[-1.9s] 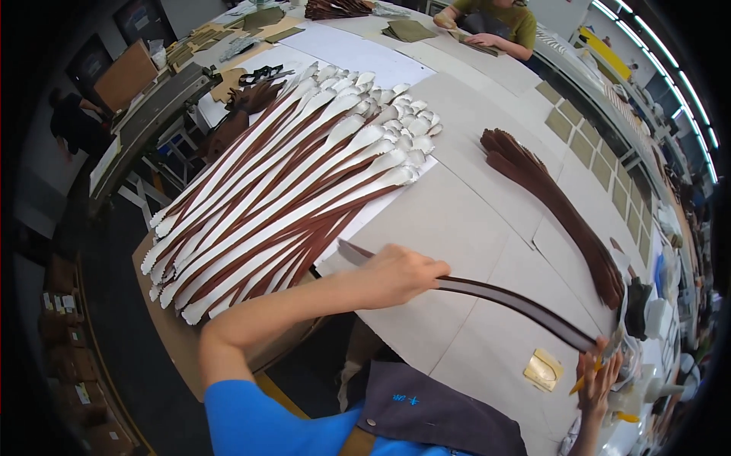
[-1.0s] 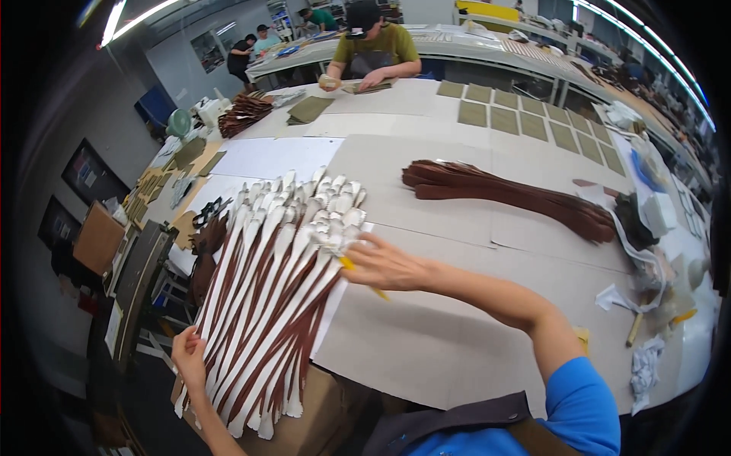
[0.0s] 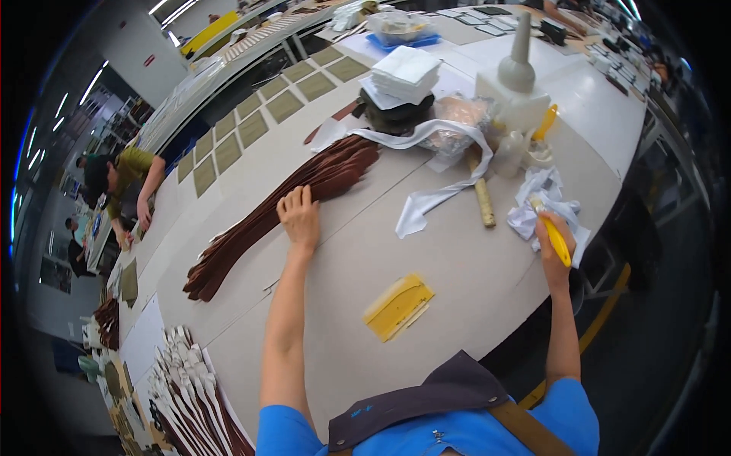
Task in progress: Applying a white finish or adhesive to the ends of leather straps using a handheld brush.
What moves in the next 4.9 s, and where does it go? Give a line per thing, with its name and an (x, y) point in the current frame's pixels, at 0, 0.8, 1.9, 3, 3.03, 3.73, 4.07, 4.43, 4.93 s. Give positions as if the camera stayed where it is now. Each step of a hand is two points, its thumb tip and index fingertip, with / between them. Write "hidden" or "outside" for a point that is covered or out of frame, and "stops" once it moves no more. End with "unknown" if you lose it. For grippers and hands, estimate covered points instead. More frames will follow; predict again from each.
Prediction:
brown leather strap with white lining: (280, 210) (310, 313) (360, 302) (366, 314) (366, 314) (376, 316) (374, 318) (369, 323) (360, 329)
yellow-handled brush: (553, 234) (543, 126) (569, 164) (473, 286) (474, 285) (498, 267) (481, 286) (499, 283) (473, 258)
left hand: (316, 203)/(307, 187) (357, 312)/(344, 288) (422, 251)/(421, 258) (422, 261)/(432, 273) (422, 261)/(432, 272) (424, 278)/(426, 272) (420, 281)/(424, 275) (414, 282)/(417, 276) (417, 296)/(412, 289)
right hand: (541, 221)/(544, 214) (530, 132)/(533, 137) (558, 161)/(555, 161) (453, 280)/(457, 271) (453, 279)/(457, 270) (473, 262)/(479, 254) (460, 277)/(464, 268) (478, 274)/(482, 267) (447, 274)/(455, 269)

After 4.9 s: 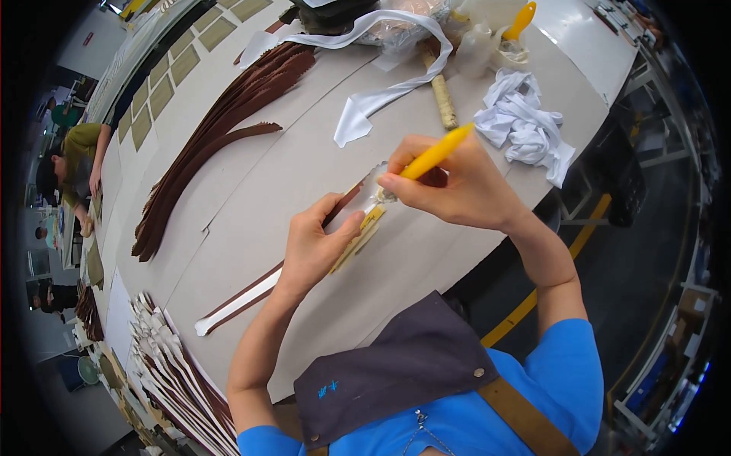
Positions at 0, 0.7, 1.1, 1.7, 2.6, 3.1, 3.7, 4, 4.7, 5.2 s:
brown leather strap with white lining: (296, 263) (291, 272) (291, 273) (288, 278) (297, 274) (97, 119) (259, 254) (265, 247) (261, 255) (269, 253)
yellow-handled brush: (425, 162) (343, 173) (389, 154) (373, 179) (425, 164) (589, 131) (545, 137) (541, 106) (521, 39) (540, 55)
left hand: (361, 215)/(356, 208) (341, 232)/(350, 208) stops
right hand: (389, 184)/(402, 177) (332, 192)/(357, 184) (367, 176)/(383, 172) (355, 193)/(375, 186) (401, 176)/(412, 168) (593, 118)/(573, 113) (547, 124)/(533, 128) (534, 93)/(528, 97) (507, 35)/(512, 42) (531, 46)/(529, 53)

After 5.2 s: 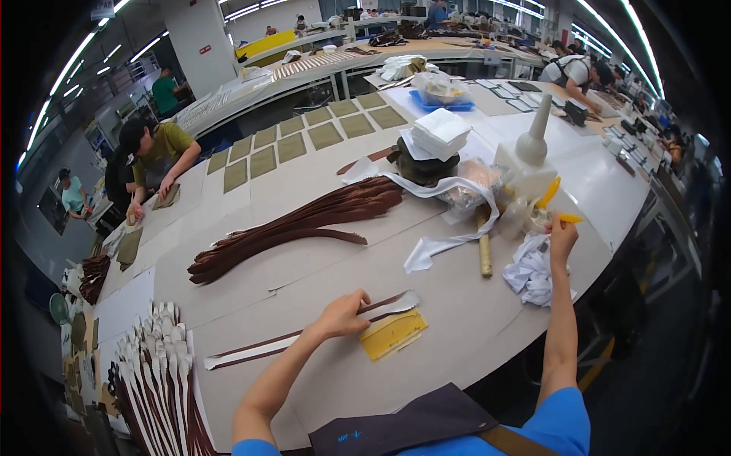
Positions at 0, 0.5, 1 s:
brown leather strap with white lining: (314, 334) (326, 325) (319, 317)
yellow-handled brush: (560, 218) (563, 226) (482, 287)
left hand: (369, 322)/(364, 307) (388, 292)/(395, 287) (380, 266)/(383, 264)
right hand: (554, 212)/(552, 217) (560, 219)/(556, 224) (467, 282)/(472, 267)

